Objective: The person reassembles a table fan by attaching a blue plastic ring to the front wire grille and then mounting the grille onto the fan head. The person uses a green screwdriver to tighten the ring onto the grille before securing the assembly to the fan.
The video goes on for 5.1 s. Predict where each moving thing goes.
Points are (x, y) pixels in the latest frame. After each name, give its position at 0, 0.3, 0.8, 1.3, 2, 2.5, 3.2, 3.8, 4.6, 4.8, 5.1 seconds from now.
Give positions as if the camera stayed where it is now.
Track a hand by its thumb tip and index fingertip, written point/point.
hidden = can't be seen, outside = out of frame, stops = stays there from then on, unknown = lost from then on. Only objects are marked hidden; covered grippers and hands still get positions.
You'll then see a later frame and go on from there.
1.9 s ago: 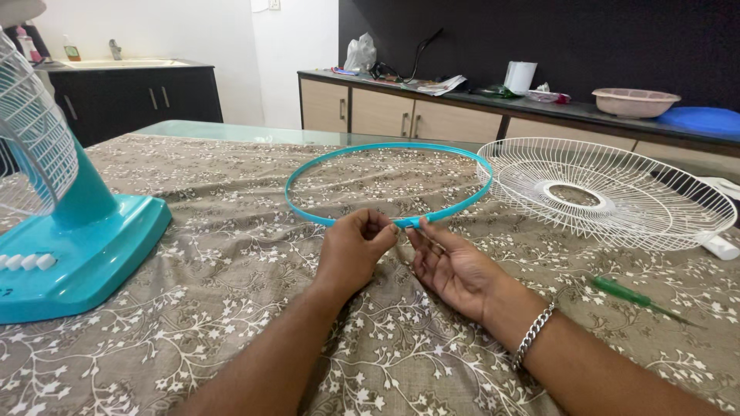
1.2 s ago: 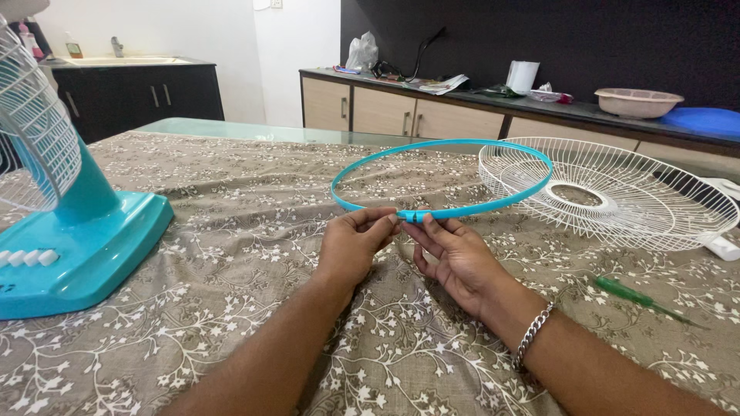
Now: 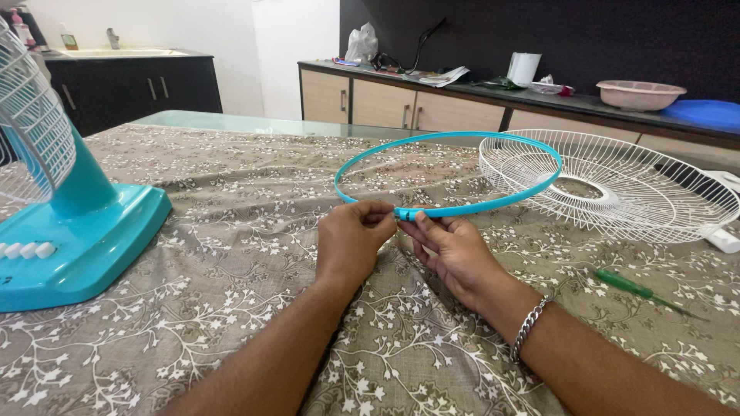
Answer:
blue plastic ring: (449, 174) (448, 174) (448, 175) (447, 176) (446, 177) (445, 178) (446, 176) (449, 176) (436, 172) (425, 172) (390, 178)

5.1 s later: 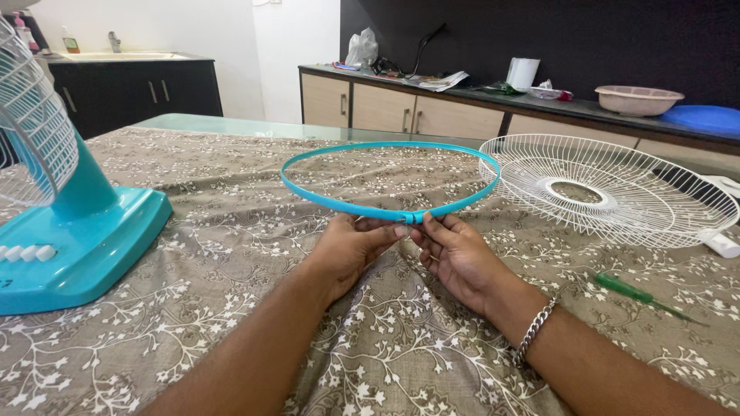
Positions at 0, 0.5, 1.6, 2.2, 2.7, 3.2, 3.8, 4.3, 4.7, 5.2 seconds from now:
blue plastic ring: (391, 181) (389, 182) (384, 181) (386, 179) (389, 185) (389, 193) (376, 176) (318, 105) (316, 96) (384, 139)
white wire front fan grille: (593, 191) (593, 191) (593, 191) (593, 191) (593, 191) (593, 191) (593, 191) (557, 173) (420, 185) (409, 212)
left hand: (399, 229)/(395, 213) (399, 224)/(396, 218) (387, 207)/(389, 208) (376, 201)/(383, 204) (306, 187)/(285, 214) (421, 246)/(397, 240) (379, 217)/(359, 231) (329, 171)/(314, 184) (334, 179)/(317, 189) (396, 235)/(378, 237)
right hand: (429, 216)/(419, 220) (428, 216)/(419, 219) (427, 217)/(421, 221) (438, 206)/(429, 213) (446, 210)/(438, 215) (442, 220)/(434, 226) (560, 225)/(577, 187) (578, 227)/(569, 218) (476, 276)/(463, 256) (558, 168)/(528, 203)

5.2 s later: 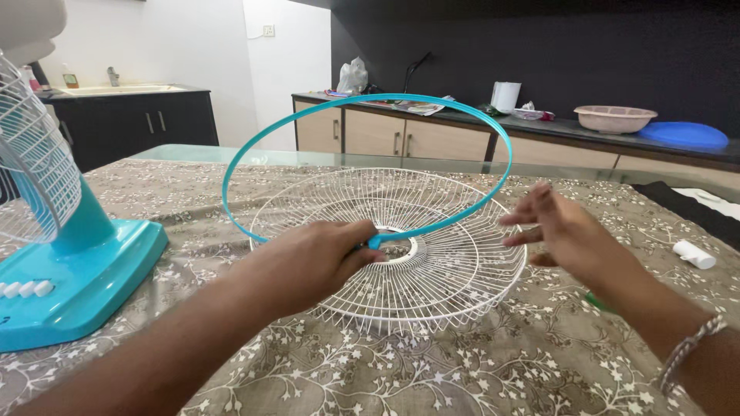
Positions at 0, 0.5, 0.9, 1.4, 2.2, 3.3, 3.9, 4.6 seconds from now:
blue plastic ring: (368, 170) (413, 219) (409, 202) (411, 244) (412, 272) (394, 217) stops
left hand: (380, 258)/(365, 260) (432, 336)/(420, 300) (411, 319)/(414, 283) (314, 234)/(294, 216) (290, 244)/(271, 225) (253, 200)/(252, 199) (263, 202)/(258, 203) (259, 212)/(256, 211)
right hand: (528, 192)/(506, 223) (543, 228)/(536, 228) (534, 222)/(527, 230) (547, 222)/(538, 224) (540, 238)/(535, 228) (525, 193)/(521, 193) (509, 195)/(506, 193) (511, 201)/(509, 197)

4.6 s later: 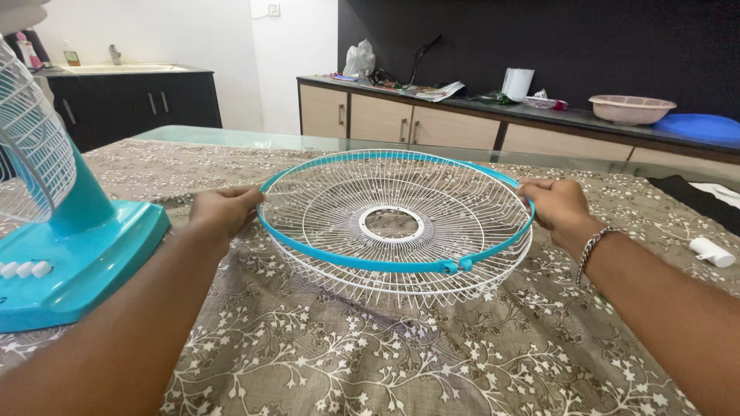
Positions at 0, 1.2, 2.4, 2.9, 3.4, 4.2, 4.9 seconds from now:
blue plastic ring: (395, 210) (400, 214) (403, 223) (400, 219) (399, 203) (422, 203) (422, 200)
white wire front fan grille: (394, 223) (394, 223) (398, 226) (397, 223) (395, 208) (417, 206) (416, 206)
left hand: (261, 198)/(258, 196) (263, 201)/(261, 197) (466, 322)/(442, 282) (443, 302)/(450, 286) (379, 273)/(386, 257) (343, 255)/(354, 246) (349, 247)/(362, 234)
right hand: (523, 191)/(520, 188) (526, 197)/(523, 195) (525, 202)/(519, 201) (523, 199)/(521, 198) (471, 271)/(464, 259) (426, 284)/(431, 268) (432, 272)/(437, 255)

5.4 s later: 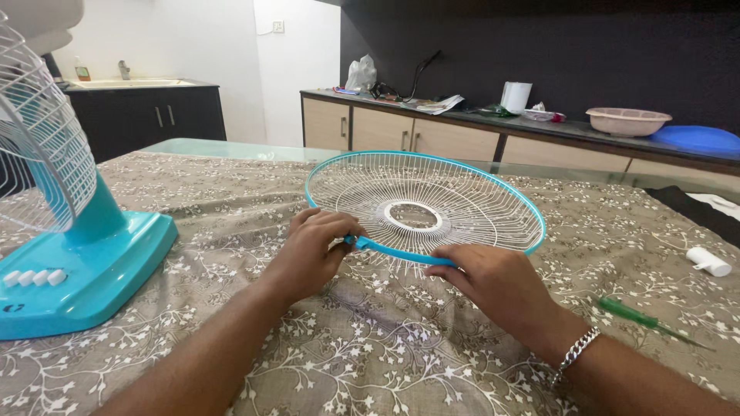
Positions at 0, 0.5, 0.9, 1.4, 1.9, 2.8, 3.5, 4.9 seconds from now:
green screwdriver: (646, 320) (646, 320) (646, 320) (646, 320) (577, 240) (410, 256) (416, 258) (407, 264)
left hand: (348, 244)/(363, 235) (357, 246)/(365, 237) (356, 253)/(364, 243) (323, 219)/(305, 217) (352, 235)/(354, 248) (349, 231)/(349, 243) (347, 222)/(335, 231) (343, 224)/(336, 230)
right hand: (432, 276)/(436, 256) (435, 285)/(427, 262) (439, 285)/(429, 260) (571, 292)/(578, 259) (599, 233)/(599, 233) (406, 272)/(398, 255) (402, 274)/(407, 262) (402, 279)/(402, 265)

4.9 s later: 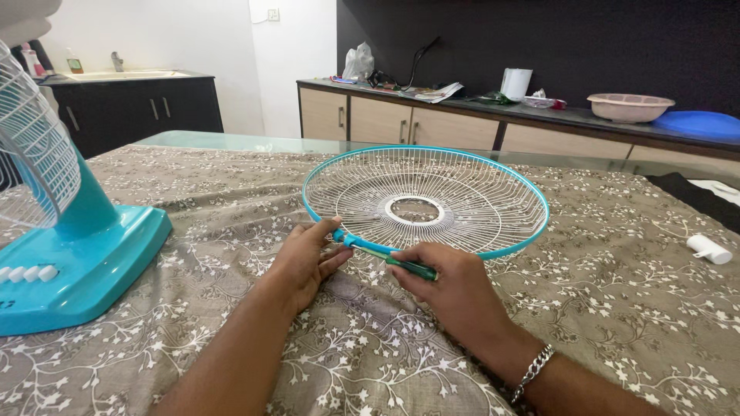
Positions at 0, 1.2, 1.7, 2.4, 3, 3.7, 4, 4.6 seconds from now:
left hand: (337, 219)/(330, 225) (338, 219)/(334, 227) (339, 220)/(333, 229) (338, 219)/(333, 228) (354, 229)/(339, 227) (355, 238)/(335, 231) stops
right hand: (395, 276)/(396, 261) (396, 263)/(413, 273) (396, 275)/(417, 265) (397, 273)/(415, 281) (394, 275)/(416, 264) (396, 266)/(413, 272) stops

